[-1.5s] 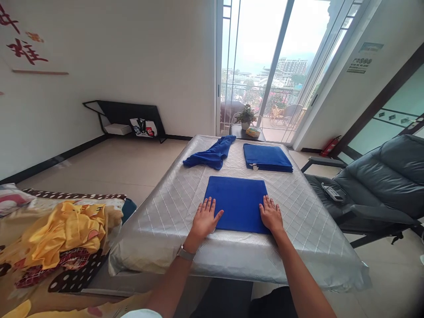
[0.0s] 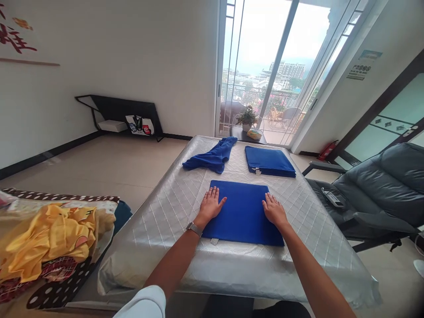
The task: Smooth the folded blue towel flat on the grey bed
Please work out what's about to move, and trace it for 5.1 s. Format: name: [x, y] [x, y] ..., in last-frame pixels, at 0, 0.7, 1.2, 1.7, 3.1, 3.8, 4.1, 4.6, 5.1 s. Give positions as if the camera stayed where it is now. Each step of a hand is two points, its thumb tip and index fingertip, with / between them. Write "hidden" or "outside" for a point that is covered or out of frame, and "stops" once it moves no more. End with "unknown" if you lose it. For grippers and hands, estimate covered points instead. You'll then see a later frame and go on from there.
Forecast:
left hand: [225, 198]/[219, 188] [223, 195]/[216, 187] [267, 210]/[266, 200] [272, 194]/[268, 188] unknown

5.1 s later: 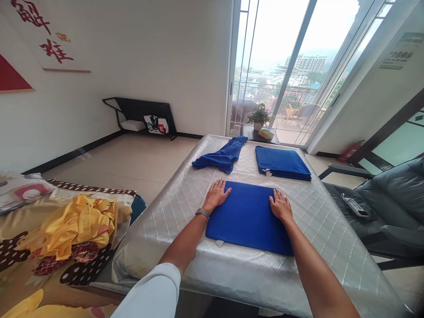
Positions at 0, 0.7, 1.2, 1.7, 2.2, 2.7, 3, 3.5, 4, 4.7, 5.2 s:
left hand: [230, 189]/[225, 180] [231, 190]/[225, 181] [273, 195]/[269, 188] [270, 195]/[265, 188] [235, 188]/[229, 180] [236, 188]/[230, 180] [236, 188]/[231, 179] [236, 188]/[230, 179] [236, 188]/[230, 180] [282, 210]/[276, 198] [254, 208]/[248, 196]

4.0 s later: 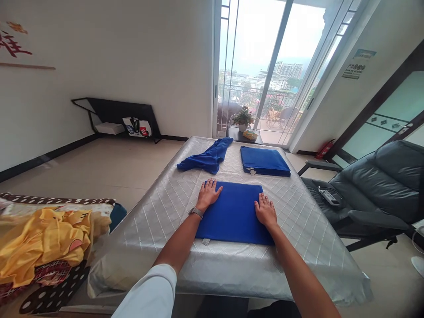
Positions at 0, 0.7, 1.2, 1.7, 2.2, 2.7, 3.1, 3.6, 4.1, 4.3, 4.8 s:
left hand: [221, 188]/[216, 180] [264, 205]/[259, 194] [238, 205]/[233, 194] [222, 203]/[215, 191] [221, 202]/[214, 192] [268, 217]/[265, 205] [238, 217]/[236, 204] [217, 221]/[213, 207] [217, 221]/[213, 207] [227, 227]/[224, 211] [254, 241]/[253, 223]
right hand: [256, 202]/[260, 194] [258, 206]/[259, 196] [256, 202]/[260, 194] [258, 203]/[261, 194] [258, 217]/[262, 206] [261, 219]/[261, 207] [258, 217]/[262, 206] [260, 217]/[261, 206] [261, 233]/[264, 220] stops

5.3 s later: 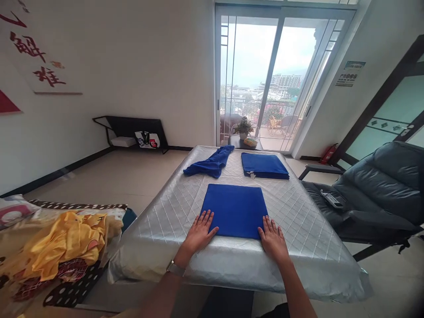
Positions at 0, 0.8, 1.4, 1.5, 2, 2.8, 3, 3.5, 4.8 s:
left hand: [217, 228]/[213, 213] [219, 229]/[214, 213] [216, 223]/[205, 211] [223, 223]/[211, 211] [259, 221]/[254, 209] [218, 215]/[211, 203] [218, 215]/[211, 203] [218, 216]/[210, 204] [221, 197]/[216, 190]
right hand: [260, 230]/[264, 218] [259, 220]/[263, 210] [259, 219]/[262, 210] [259, 219]/[262, 209] [259, 220]/[262, 210] [260, 217]/[263, 209] [260, 210]/[262, 202] stops

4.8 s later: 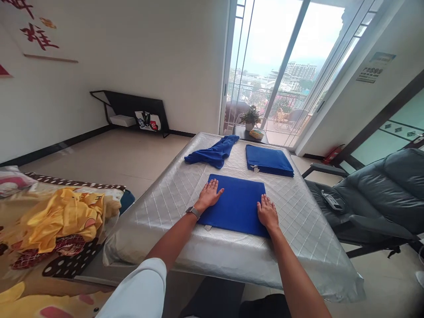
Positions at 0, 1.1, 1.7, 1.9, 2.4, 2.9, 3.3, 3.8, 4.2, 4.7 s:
left hand: [223, 190]/[218, 181] [220, 188]/[212, 180] [219, 183]/[214, 172] [236, 192]/[236, 179] [272, 188]/[266, 176] [269, 185]/[261, 172] [243, 174]/[236, 163] [222, 169]/[219, 160] [222, 166]/[219, 160] [271, 184]/[269, 176]
right hand: [259, 204]/[262, 196] [257, 189]/[261, 184] [257, 189]/[261, 184] [257, 189]/[261, 183] [259, 195]/[259, 184] [257, 193]/[259, 183] [257, 189]/[261, 183] [257, 189]/[261, 183] unknown

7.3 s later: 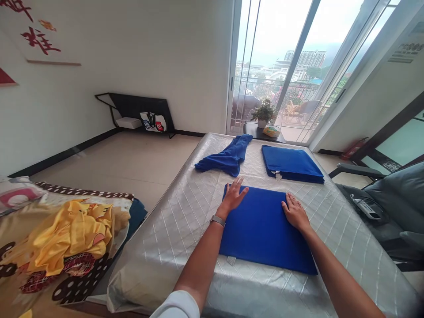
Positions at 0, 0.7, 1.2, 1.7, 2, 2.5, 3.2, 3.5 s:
left hand: [248, 188]/[245, 178] [247, 190]/[244, 182] [283, 196]/[281, 188] [293, 190]/[295, 185] [289, 193]/[289, 186] [232, 184]/[231, 174] [244, 189]/[242, 182] [254, 197]/[249, 188]

